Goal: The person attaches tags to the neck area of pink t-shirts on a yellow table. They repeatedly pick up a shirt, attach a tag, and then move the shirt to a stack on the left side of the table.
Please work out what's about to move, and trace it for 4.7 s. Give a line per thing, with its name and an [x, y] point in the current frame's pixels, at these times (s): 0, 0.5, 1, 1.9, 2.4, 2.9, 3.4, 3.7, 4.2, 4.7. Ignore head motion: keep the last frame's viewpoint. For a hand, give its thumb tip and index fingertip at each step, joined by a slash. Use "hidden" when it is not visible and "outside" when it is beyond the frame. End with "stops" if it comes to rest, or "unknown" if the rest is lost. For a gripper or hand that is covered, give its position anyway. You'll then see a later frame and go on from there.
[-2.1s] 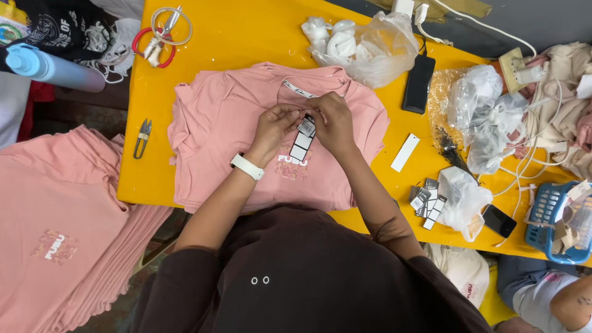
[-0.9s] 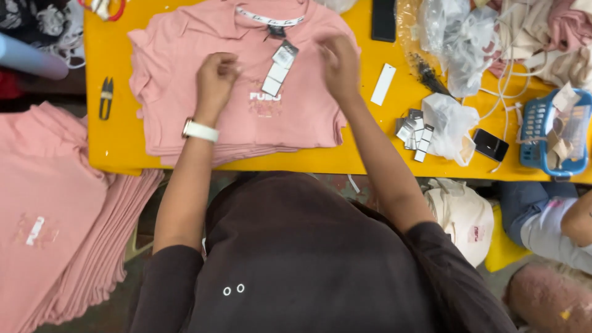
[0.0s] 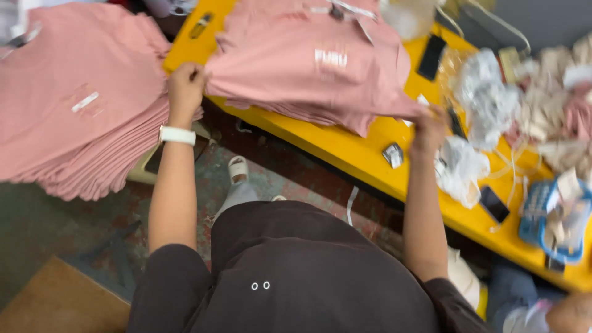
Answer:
pink FUBU t-shirt: [314, 65] [144, 131] outside [96, 93] [92, 96] [104, 84] stops
black and white hang tag set: [363, 28] [167, 30] outside [20, 29] [20, 29] hidden hidden hidden hidden hidden
left hand: [207, 69]/[199, 76] outside unknown
right hand: [414, 109]/[428, 103] [274, 26]/outside outside [102, 46]/[91, 28] [156, 96]/[161, 75] [220, 155]/[218, 153] [389, 161]/[412, 152] [393, 169]/[408, 165] [401, 164]/[421, 153] [426, 160]/[433, 159]

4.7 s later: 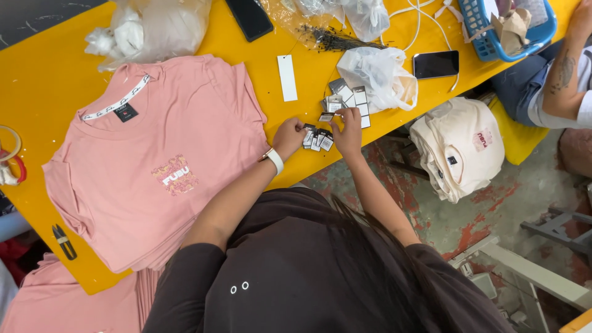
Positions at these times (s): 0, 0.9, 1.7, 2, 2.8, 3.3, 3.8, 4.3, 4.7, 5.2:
long black and white hang tag: [362, 107] [373, 105] [279, 115] [284, 100] [220, 174] [158, 203] [150, 180] [162, 176] [147, 168] [147, 168]
small black and white barcode tag: [309, 135] [311, 124] [273, 102] [281, 94] [214, 164] [151, 194] [154, 174] [155, 160] [142, 153] [142, 153]
thin black tag string: hidden hidden [328, 43] [294, 81] [214, 132] [161, 183] [160, 165] [148, 103] [136, 113] [124, 114]
left hand: [306, 131]/[304, 130] [311, 121]/[307, 120] [274, 104]/[268, 100] [282, 97]/[277, 92] [217, 156]/[211, 149] [168, 174]/[163, 176] [155, 179]/[159, 182] [161, 156]/[156, 151] [128, 126]/[126, 119] [126, 121]/[130, 123]
right hand: [332, 119]/[336, 115] [370, 106]/[375, 107] [327, 67]/[328, 64] [295, 82]/[291, 79] [219, 124]/[216, 120] [171, 176]/[169, 178] [170, 167]/[163, 159] [147, 94]/[152, 93] [149, 108]/[138, 104] [139, 113]/[120, 107]

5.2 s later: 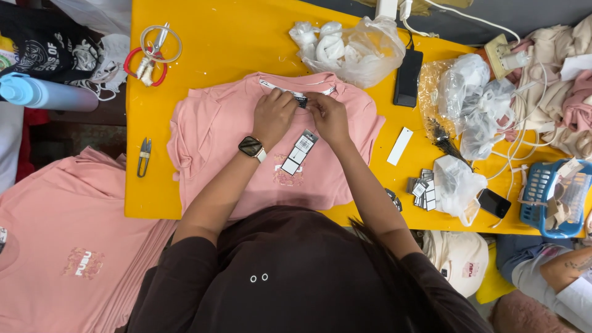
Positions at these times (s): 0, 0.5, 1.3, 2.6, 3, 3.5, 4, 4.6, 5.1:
pink FUBU t-shirt: [276, 146] [276, 146] [276, 146] [276, 146] [276, 146] [276, 140] [290, 142] outside [86, 230]
long black and white hang tag: [298, 154] [298, 154] [294, 155] [290, 136] [295, 137] [295, 137] [298, 160] outside hidden
small black and white barcode tag: [305, 142] [305, 142] [301, 129] [293, 123] [300, 125] [300, 125] hidden hidden hidden
thin black tag string: [308, 103] [312, 98] [295, 108] [291, 107] [297, 117] hidden hidden hidden hidden
left hand: [296, 105]/[294, 107] [305, 104]/[300, 106] [306, 143]/[308, 147] [290, 106]/[292, 108] [269, 113]/[271, 110] [188, 195]/[184, 194] [121, 247]/[108, 253] outside outside
right hand: [310, 106]/[305, 94] [316, 110]/[315, 93] [287, 97]/[286, 94] [292, 104]/[291, 102] [301, 114]/[303, 97] [363, 177]/[366, 177] [462, 153]/[459, 144] outside [172, 241]/[161, 235]

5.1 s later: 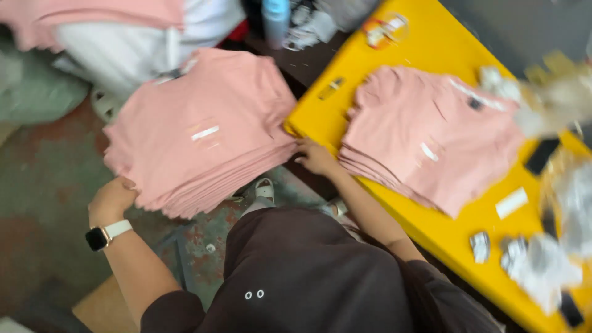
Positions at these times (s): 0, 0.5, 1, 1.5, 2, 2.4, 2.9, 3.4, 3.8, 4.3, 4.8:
pink FUBU t-shirt: [199, 125] [220, 105] stops
long black and white hang tag: hidden hidden [529, 263] [513, 260] [528, 267] [540, 204] [525, 195] [518, 198] [525, 209] [542, 202] [538, 184]
small black and white barcode tag: hidden hidden [482, 238] [491, 233] [523, 234] [555, 197] [544, 190] [543, 194] [555, 206] [583, 200] [585, 181]
thin black tag string: hidden hidden hidden hidden hidden hidden [549, 262] [558, 263] outside outside [591, 195]
left hand: [140, 189]/[136, 183] [410, 193]/[419, 189] [460, 245]/[456, 239] [486, 234]/[484, 230] [512, 231]/[505, 228] [533, 198]/[530, 193] [512, 191]/[512, 184] [503, 191]/[502, 184] [508, 199]/[506, 192] [516, 190]/[512, 185] [510, 174]/[506, 168]
right hand: [296, 159]/[290, 150] [442, 236]/[441, 235] [477, 257]/[495, 257] [505, 265]/[512, 269] [518, 273]/[521, 276] [556, 250]/[559, 244] [554, 269]/[556, 265] [561, 267]/[563, 265] outside outside [589, 193]/outside

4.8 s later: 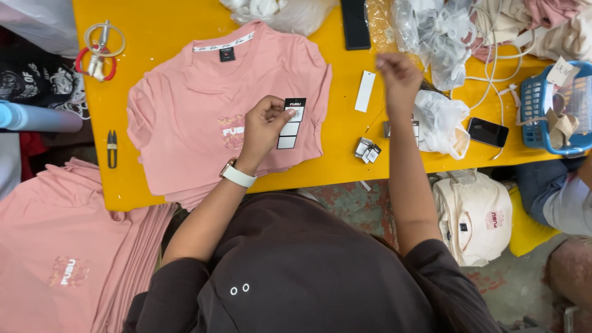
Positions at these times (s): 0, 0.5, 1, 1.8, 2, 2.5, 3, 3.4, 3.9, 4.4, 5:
long black and white hang tag: [290, 125] [262, 124] [236, 103] [212, 91] [208, 89] [205, 81] [205, 81] [205, 81] [205, 81] [218, 85] [215, 82]
small black and white barcode tag: [294, 110] [256, 109] [224, 88] [183, 61] [174, 55] [165, 37] [165, 37] [165, 37] [165, 37] [211, 64] [205, 62]
thin black tag string: [379, 63] [288, 104] [264, 100] [246, 63] [250, 54] [241, 55] [239, 57] [237, 55] [240, 52] [235, 57] [225, 55]
left hand: [293, 111]/[286, 108] [274, 111]/[270, 109] [245, 112]/[248, 117] [234, 97]/[234, 93] [236, 91]/[231, 81] [235, 84]/[227, 68] [230, 61]/[230, 62] [228, 56]/[227, 60] [228, 53]/[227, 58] [271, 101]/[276, 96] [252, 86]/[254, 83]
right hand: [377, 62]/[378, 58] [284, 107]/[284, 100] [259, 113]/[252, 93] [243, 62]/[243, 64] [244, 36]/[252, 33] [239, 54]/[238, 45] [242, 57]/[237, 52] [238, 57]/[233, 53] [245, 68]/[244, 49] [233, 65]/[224, 44] [214, 55]/[209, 51]

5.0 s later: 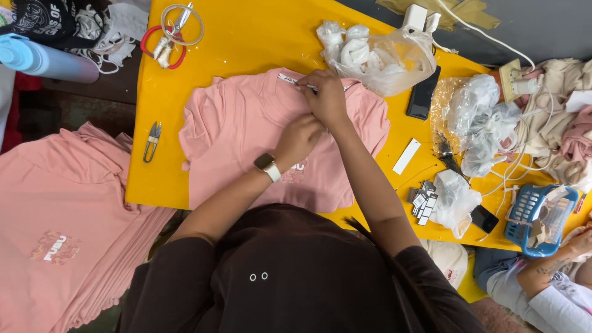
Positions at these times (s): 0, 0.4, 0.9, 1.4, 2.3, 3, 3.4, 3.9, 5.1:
pink FUBU V-neck t-shirt: [282, 143] [282, 143] [282, 143] [282, 143] [315, 221] outside outside [23, 300] [174, 259]
long black and white hang tag: [306, 133] [303, 129] [302, 128] [308, 133] hidden outside hidden hidden hidden
thin black tag string: [309, 91] [302, 97] [302, 96] [317, 109] hidden hidden hidden hidden hidden
left hand: [324, 130]/[327, 129] [300, 99]/[300, 95] [304, 99]/[303, 96] [263, 107]/[265, 104] [127, 250]/[112, 256] outside outside [162, 244]/[162, 229] [387, 214]/[384, 210]
right hand: [299, 89]/[297, 85] [311, 94]/[305, 92] [311, 95]/[303, 94] [354, 108]/[359, 99] [500, 195]/[497, 185] [42, 174]/[5, 174] [129, 198]/[107, 201] [293, 239]/[291, 234] [423, 216]/[430, 221]

